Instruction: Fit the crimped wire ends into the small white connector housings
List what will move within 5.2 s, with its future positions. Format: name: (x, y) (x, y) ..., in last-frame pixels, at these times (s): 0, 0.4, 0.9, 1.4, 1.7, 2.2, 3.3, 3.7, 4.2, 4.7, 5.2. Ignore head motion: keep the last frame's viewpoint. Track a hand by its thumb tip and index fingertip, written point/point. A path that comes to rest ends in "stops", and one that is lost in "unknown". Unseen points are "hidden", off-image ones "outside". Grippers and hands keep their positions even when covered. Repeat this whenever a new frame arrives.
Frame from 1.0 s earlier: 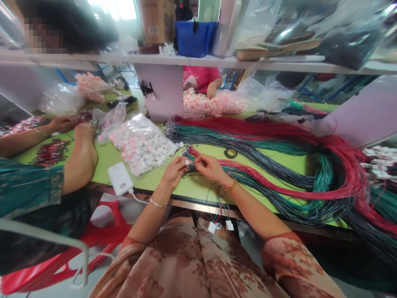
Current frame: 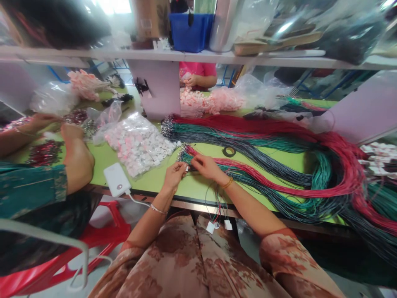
small white connector housing: (187, 169) (185, 169) (187, 166) (188, 165) (190, 165) (191, 164) (189, 167) (189, 163) (193, 165) (195, 165) (198, 174)
left hand: (189, 165)/(187, 167) (187, 166)/(186, 166) (187, 162)/(184, 163) (189, 161)/(186, 163) (190, 162)/(187, 164) (191, 160)/(188, 162) (189, 161)/(187, 166) (189, 159)/(188, 161) (193, 160)/(191, 162) (196, 161)/(193, 165) (203, 180)/(199, 177)
right hand: (192, 162)/(193, 167) (196, 155)/(197, 158) (187, 155)/(188, 157) (197, 165)/(199, 169) (195, 166)/(198, 171) (193, 165)/(196, 169) (191, 144)/(190, 146) (195, 155)/(199, 159) (197, 164)/(200, 168) (197, 166)/(198, 170) (224, 154)/(225, 153)

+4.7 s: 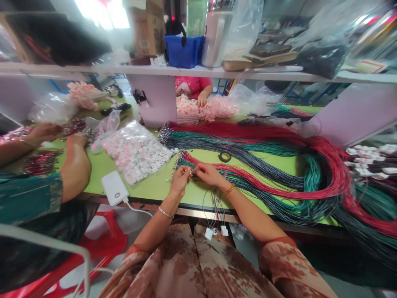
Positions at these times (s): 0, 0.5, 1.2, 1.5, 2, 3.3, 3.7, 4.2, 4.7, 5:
black tape roll: (225, 156) (223, 156) (204, 176) (203, 177) (203, 177) (205, 188) (207, 193) (207, 198) (207, 200) (217, 267)
small white connector housing: (192, 171) (195, 180) hidden hidden hidden hidden hidden hidden hidden hidden
left hand: (193, 167)/(190, 171) (201, 186)/(197, 182) (199, 173)/(196, 180) (200, 173)/(200, 176) (198, 172)/(195, 176) (196, 180)/(196, 183) (198, 183)/(197, 186) (197, 186)/(201, 183) (196, 190)/(197, 193) (193, 184)/(195, 188)
right hand: (195, 172)/(196, 176) (221, 160)/(221, 159) (206, 181)/(210, 182) (203, 181)/(208, 183) (202, 181)/(202, 181) (206, 175)/(207, 184) (202, 185)/(205, 187) (200, 187)/(204, 190) (201, 191)/(204, 195) (209, 224)/(211, 220)

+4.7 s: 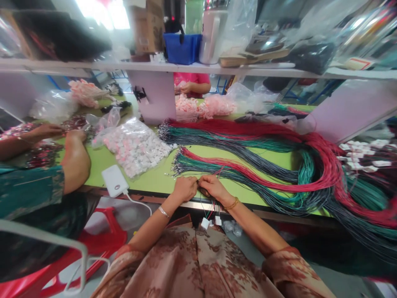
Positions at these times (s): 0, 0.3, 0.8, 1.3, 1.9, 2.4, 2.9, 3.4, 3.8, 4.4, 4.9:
black tape roll: (203, 190) (211, 247) (213, 149) (217, 150) stops
small white connector housing: hidden hidden hidden (207, 207) (198, 214) stops
small white connector housing: hidden hidden hidden hidden hidden (169, 167) (175, 168) (177, 172) (177, 172) (175, 171) (180, 171)
left hand: (194, 183)/(195, 186) (191, 178)/(193, 182) (198, 193)/(203, 188) (207, 206)/(212, 196) (156, 166)/(160, 162) (169, 165)/(166, 164) (175, 167)/(177, 166) (177, 167)/(180, 167) (178, 168)/(177, 169) (175, 166)/(176, 168) (182, 171)/(182, 170)
right hand: (198, 183)/(201, 187) (205, 211)/(207, 209) (213, 150)/(214, 147) (185, 176)/(186, 176) (185, 170)/(185, 170) (174, 165)/(175, 167) (181, 171)/(182, 171) (181, 174)/(180, 175) (181, 175)/(181, 178) (190, 161)/(190, 159) (193, 161)/(192, 160)

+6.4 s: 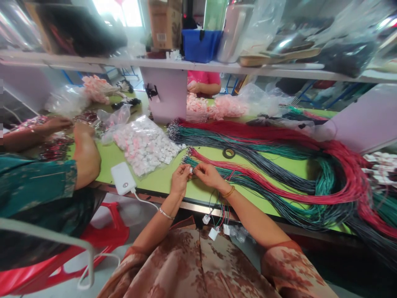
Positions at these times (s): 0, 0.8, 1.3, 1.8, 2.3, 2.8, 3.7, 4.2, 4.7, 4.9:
small white connector housing: (190, 170) (191, 170) (194, 167) (196, 170) (203, 178) (245, 231) stops
left hand: (191, 167)/(189, 167) (192, 167)/(190, 167) (194, 163)/(193, 164) (198, 166)/(195, 167) (211, 181)/(211, 179) (201, 182)/(204, 179) (186, 166)/(187, 163) (192, 169)/(190, 168) (191, 171)/(188, 171) (191, 171)/(188, 171)
right hand: (193, 171)/(197, 176) (202, 154)/(202, 156) (201, 168)/(203, 170) (199, 169)/(202, 172) (201, 163)/(202, 168) (193, 178)/(192, 178) (195, 170)/(196, 172) (194, 172)/(197, 176) (194, 168)/(194, 173) (196, 161)/(197, 163)

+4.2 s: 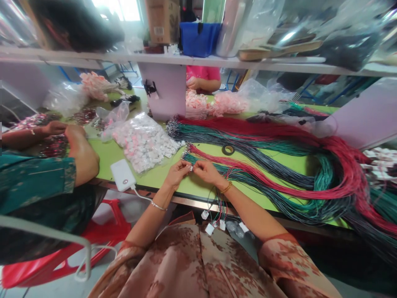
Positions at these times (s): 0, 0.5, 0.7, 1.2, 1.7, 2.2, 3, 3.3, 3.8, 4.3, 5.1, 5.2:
right hand: (193, 169)/(196, 173) (193, 165)/(193, 169) (196, 158)/(196, 160) (190, 154)/(192, 156) (197, 166)/(199, 169) (196, 166)/(200, 170) (194, 166)/(198, 171) (194, 162)/(195, 167) (198, 147)/(197, 148) (196, 166)/(196, 168) (195, 170)/(197, 173) (195, 170)/(197, 173)

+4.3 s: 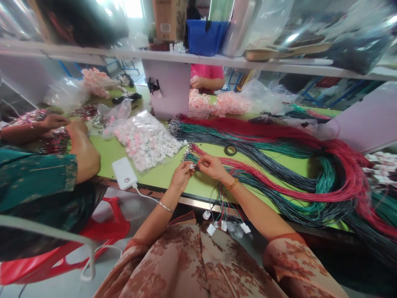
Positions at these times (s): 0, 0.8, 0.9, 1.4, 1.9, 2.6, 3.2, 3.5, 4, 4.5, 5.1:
small white connector housing: (192, 166) (194, 169) (194, 169) (227, 223) (225, 219) stops
small white connector housing: hidden hidden hidden hidden hidden (184, 160) (190, 166) (190, 168) (188, 170) (188, 170) (190, 165)
left hand: (192, 164)/(191, 164) (195, 165)/(195, 166) (196, 166)/(195, 167) (231, 226)/(236, 222) (169, 158)/(173, 157) (185, 160)/(182, 158) (192, 163)/(191, 163) (192, 163)/(190, 167) (190, 167)/(187, 170) (190, 167)/(188, 168) (190, 164)/(190, 164)
right hand: (199, 166)/(199, 168) (198, 170)/(200, 173) (197, 170)/(200, 173) (199, 171)/(198, 171) (199, 167)/(199, 169) (194, 166)/(195, 168) (195, 168)/(198, 171) (194, 169)/(196, 172) (192, 167)/(193, 170) (189, 155)/(190, 158) (199, 168)/(200, 169)

